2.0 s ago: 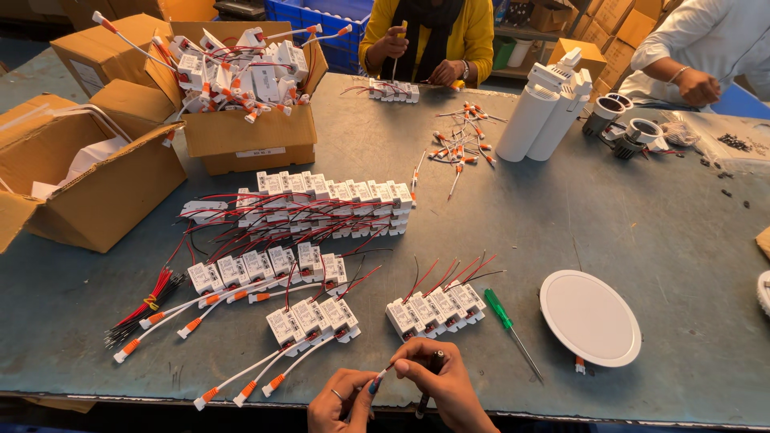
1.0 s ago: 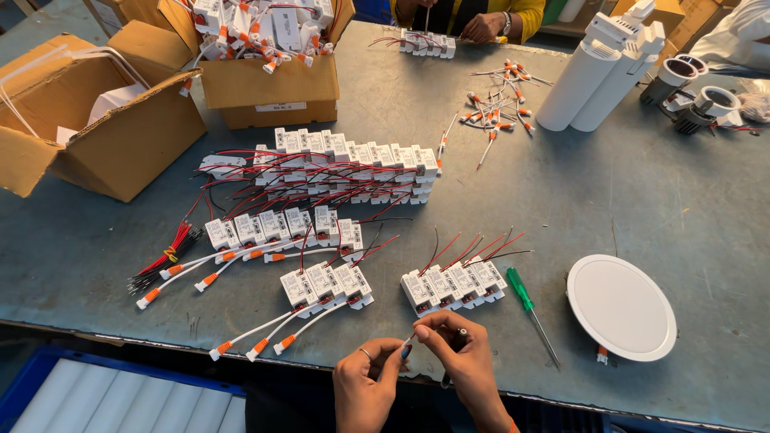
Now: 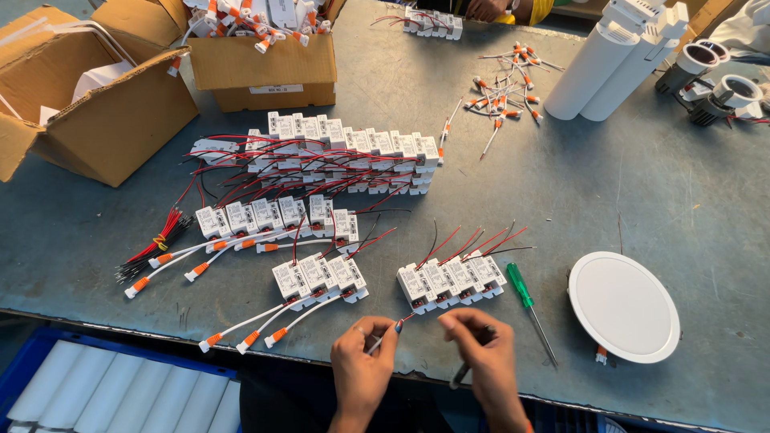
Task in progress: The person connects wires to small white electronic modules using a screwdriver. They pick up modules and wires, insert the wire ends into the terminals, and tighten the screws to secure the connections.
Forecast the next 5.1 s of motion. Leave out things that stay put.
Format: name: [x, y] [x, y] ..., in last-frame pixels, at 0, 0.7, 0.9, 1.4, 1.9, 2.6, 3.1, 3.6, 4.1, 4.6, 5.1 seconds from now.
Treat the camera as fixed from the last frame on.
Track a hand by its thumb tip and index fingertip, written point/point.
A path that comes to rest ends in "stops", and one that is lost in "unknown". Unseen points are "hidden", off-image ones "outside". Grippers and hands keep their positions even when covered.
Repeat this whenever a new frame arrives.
black screwdriver: [469, 362] [495, 350] [495, 350] [485, 323] [442, 291] [426, 293] [419, 293] [499, 311] [523, 287] [498, 196] [486, 150]
white cable with orange connector: [380, 340] [387, 325] [387, 326] [382, 322] [379, 322] [379, 325] [379, 325] [365, 330] [310, 318] [301, 320] [292, 313]
white driver module with red and black wires: [414, 286] [414, 286] [414, 286] [414, 286] [414, 286] [414, 286] [414, 286] [416, 277] [365, 263] [360, 269] [359, 272]
left hand: [394, 327]/[395, 330] [400, 314]/[398, 317] [401, 313]/[399, 317] [404, 306]/[400, 311] [404, 304]/[399, 308] [403, 304]/[401, 308] [402, 303]/[400, 307] [425, 305]/[428, 272] [373, 284]/[377, 251] [372, 288]/[371, 254] [372, 285]/[362, 259]
right hand: [446, 322]/[442, 321] [475, 313]/[465, 314] [474, 314]/[464, 315] [501, 287]/[476, 310] [486, 248]/[467, 284] [448, 257]/[447, 290] [441, 259]/[445, 291] [564, 286]/[534, 318] [541, 249]/[518, 279] [472, 171]/[480, 175] [443, 137]/[439, 120]

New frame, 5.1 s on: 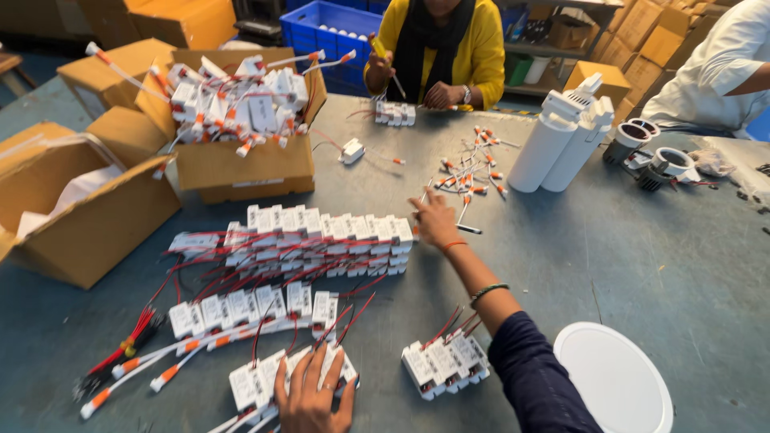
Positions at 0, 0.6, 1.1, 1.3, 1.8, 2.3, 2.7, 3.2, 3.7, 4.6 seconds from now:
black screwdriver: [457, 226] [500, 234] [520, 274] [504, 276] [494, 312] [480, 361] [464, 417] [508, 429] [508, 429] [475, 391]
white cable with orange connector: [265, 422] [268, 431] outside stops
white cable with orange connector: [422, 198] [449, 195] [445, 261] [438, 255] [385, 366] outside outside [386, 427] [391, 424] [380, 428]
white cable with orange connector: [464, 208] [473, 231] [473, 298] [469, 297] [454, 312] stops
white driver module with red and black wires: [338, 366] [340, 371] [335, 373] [332, 376] stops
left hand: [351, 382]/[339, 354] [354, 384]/[342, 353] [349, 392]/[337, 361] [346, 396]/[342, 371] [377, 409]/[375, 382] [377, 420]/[386, 403] [406, 431]/[409, 421] [402, 412]/[405, 406] [406, 409]/[408, 403] [412, 407]/[412, 401]
right hand: [415, 216]/[410, 201] [458, 218]/[456, 208] [464, 263]/[463, 259] [449, 265]/[455, 260] [418, 379]/[422, 373] [400, 425]/[400, 416] [417, 416]/[420, 418] [481, 388]/[478, 385] [484, 391]/[480, 388] [504, 359]/[484, 397]

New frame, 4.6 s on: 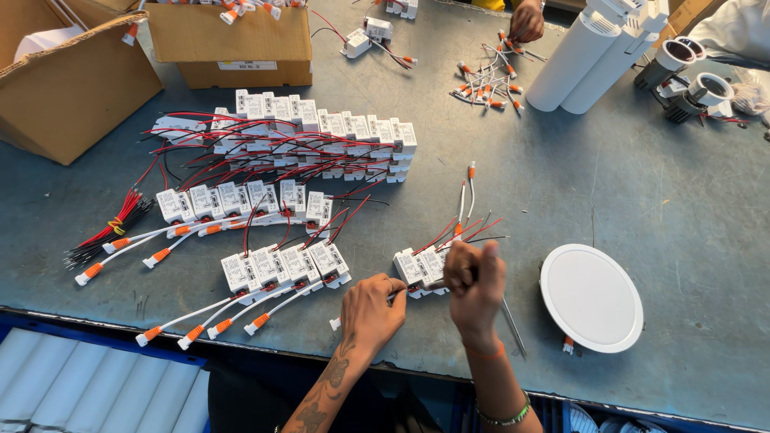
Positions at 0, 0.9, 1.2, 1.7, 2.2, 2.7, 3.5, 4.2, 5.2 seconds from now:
black screwdriver: [467, 277] [418, 280] [417, 279] [459, 273] [496, 250] [524, 232] [499, 306] [462, 300] [452, 334]
white cable with orange connector: [371, 306] [369, 306] [368, 304] [373, 304] [311, 313] [301, 313] [309, 304] stops
white cable with orange connector: [461, 212] [461, 212] [461, 212] [461, 212] [461, 212] [469, 180] [366, 317] [391, 308] [410, 315]
white driver module with red and black wires: [409, 268] [409, 268] [409, 268] [409, 268] [365, 255] [349, 251] stops
left hand: [402, 292]/[403, 288] [401, 290]/[402, 287] [403, 288]/[403, 286] [402, 287]/[398, 275] [373, 271]/[370, 240] [363, 269]/[364, 248] [370, 286]/[379, 282] [383, 308]/[391, 309] [402, 317]/[411, 313]
right hand: [501, 249]/[474, 284] [447, 241]/[446, 278] [446, 242]/[445, 279] [493, 252]/[468, 283] [495, 209]/[501, 229] [460, 199]/[474, 201] [431, 272]/[435, 262] [427, 275]/[428, 258] [433, 298]/[426, 303]

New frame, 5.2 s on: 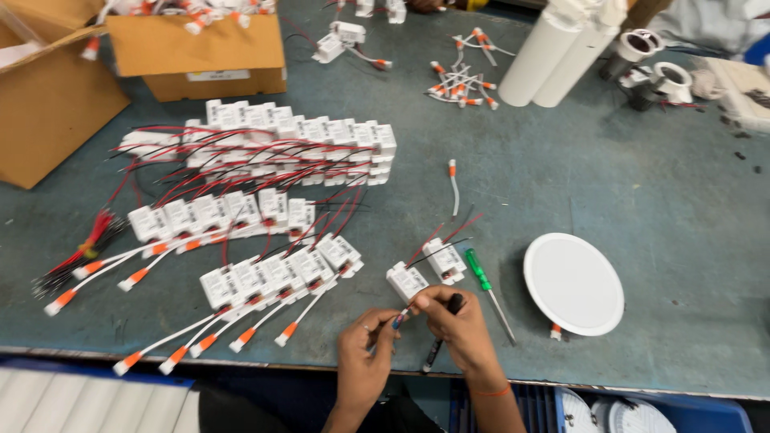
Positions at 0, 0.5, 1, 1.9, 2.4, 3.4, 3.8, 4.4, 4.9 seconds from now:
black screwdriver: [442, 333] [430, 302] [453, 308] [461, 319] [454, 322] stops
white cable with orange connector: [399, 319] hidden hidden [382, 321] [373, 322] stops
right hand: [420, 300]/[414, 305] [400, 300]/[397, 303] [423, 304]/[422, 309] [418, 289]/[423, 281] [408, 294]/[420, 296] [407, 296]/[420, 300] stops

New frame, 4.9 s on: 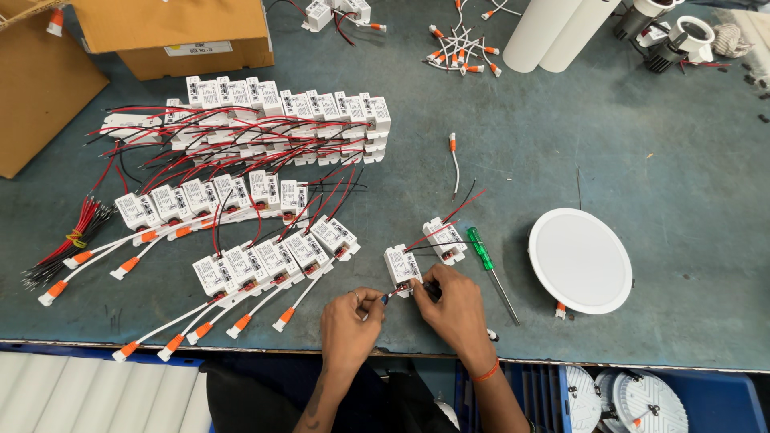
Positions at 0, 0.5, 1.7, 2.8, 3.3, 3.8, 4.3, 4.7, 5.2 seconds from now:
black screwdriver: [460, 312] [460, 312] [412, 281] [407, 279] [449, 305] [413, 256] [405, 264] [397, 278] [368, 271]
white cable with orange connector: [255, 309] [255, 309] [255, 309] [255, 309] [255, 309] [255, 309] [251, 297] [223, 286] [201, 287]
white cable with orange connector: [297, 302] [297, 302] [297, 302] [297, 302] [297, 302] [297, 302] [297, 302] [268, 281] [226, 279]
white cable with orange connector: [374, 309] [365, 303] [363, 314] [370, 307] [353, 318] [325, 261] [314, 279] [293, 276] [253, 275]
white driver module with red and black wires: [307, 251] [307, 251] [307, 251] [307, 251] [307, 251] [307, 251] [297, 243] [283, 242] [247, 241]
white driver module with red and black wires: [334, 237] [334, 237] [334, 237] [334, 237] [334, 237] [334, 237] [327, 232] [314, 238] [279, 238]
white driver module with red and black wires: [403, 268] [402, 268] [397, 266] [397, 266] [395, 265] [361, 216] [347, 226] [339, 237] [305, 237]
white driver module with connector cable: [214, 275] [214, 275] [214, 275] [214, 275] [214, 275] [214, 275] [207, 266] [199, 248] [155, 247]
white driver module with connector cable: [245, 267] [245, 267] [245, 267] [245, 267] [245, 267] [245, 267] [238, 258] [227, 246] [185, 245]
white driver module with connector cable: [277, 260] [277, 260] [277, 260] [277, 260] [277, 260] [277, 260] [269, 252] [254, 244] [216, 244]
left hand: [380, 300]/[382, 300] [385, 288]/[382, 291] [388, 291]/[386, 293] [387, 290]/[385, 290] [291, 285]/[291, 277] [244, 317]/[237, 304] [257, 297]/[182, 276] [235, 285]/[174, 254] [186, 281]/[132, 252]
right hand: [412, 282]/[429, 287] [412, 283]/[429, 287] [445, 237]/[440, 281] [434, 251]/[434, 282] [382, 281]/[395, 250] [352, 226]/[367, 211] [341, 254]/[346, 222] [332, 268]/[340, 237] [305, 266]/[304, 239]

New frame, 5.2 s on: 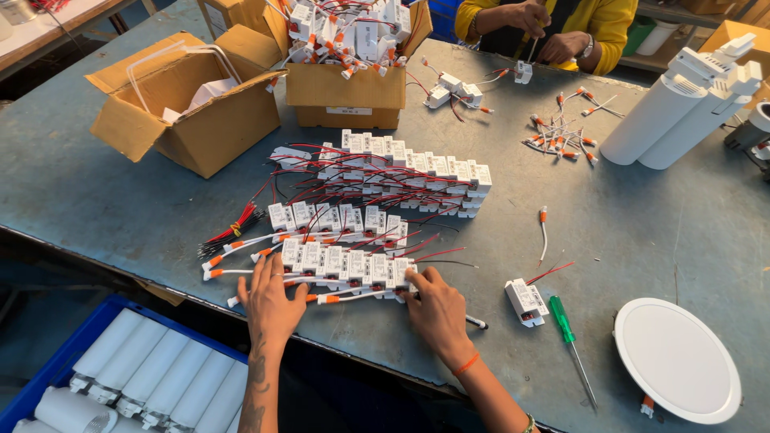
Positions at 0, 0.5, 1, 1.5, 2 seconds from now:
black screwdriver: [460, 314] [512, 326] [579, 370] [550, 368] [609, 290]
white driver module with red and black wires: [526, 301] [526, 301] [524, 299] [487, 309] [494, 315]
left hand: [306, 288]/[278, 255] [305, 293]/[280, 257] [369, 299]/[355, 268] [366, 299]/[359, 272] [398, 315]/[398, 296]
right hand: [405, 296]/[409, 273] [454, 294]/[462, 273] [517, 316]/[540, 302] [490, 323]/[509, 314] [552, 248]/[566, 253]

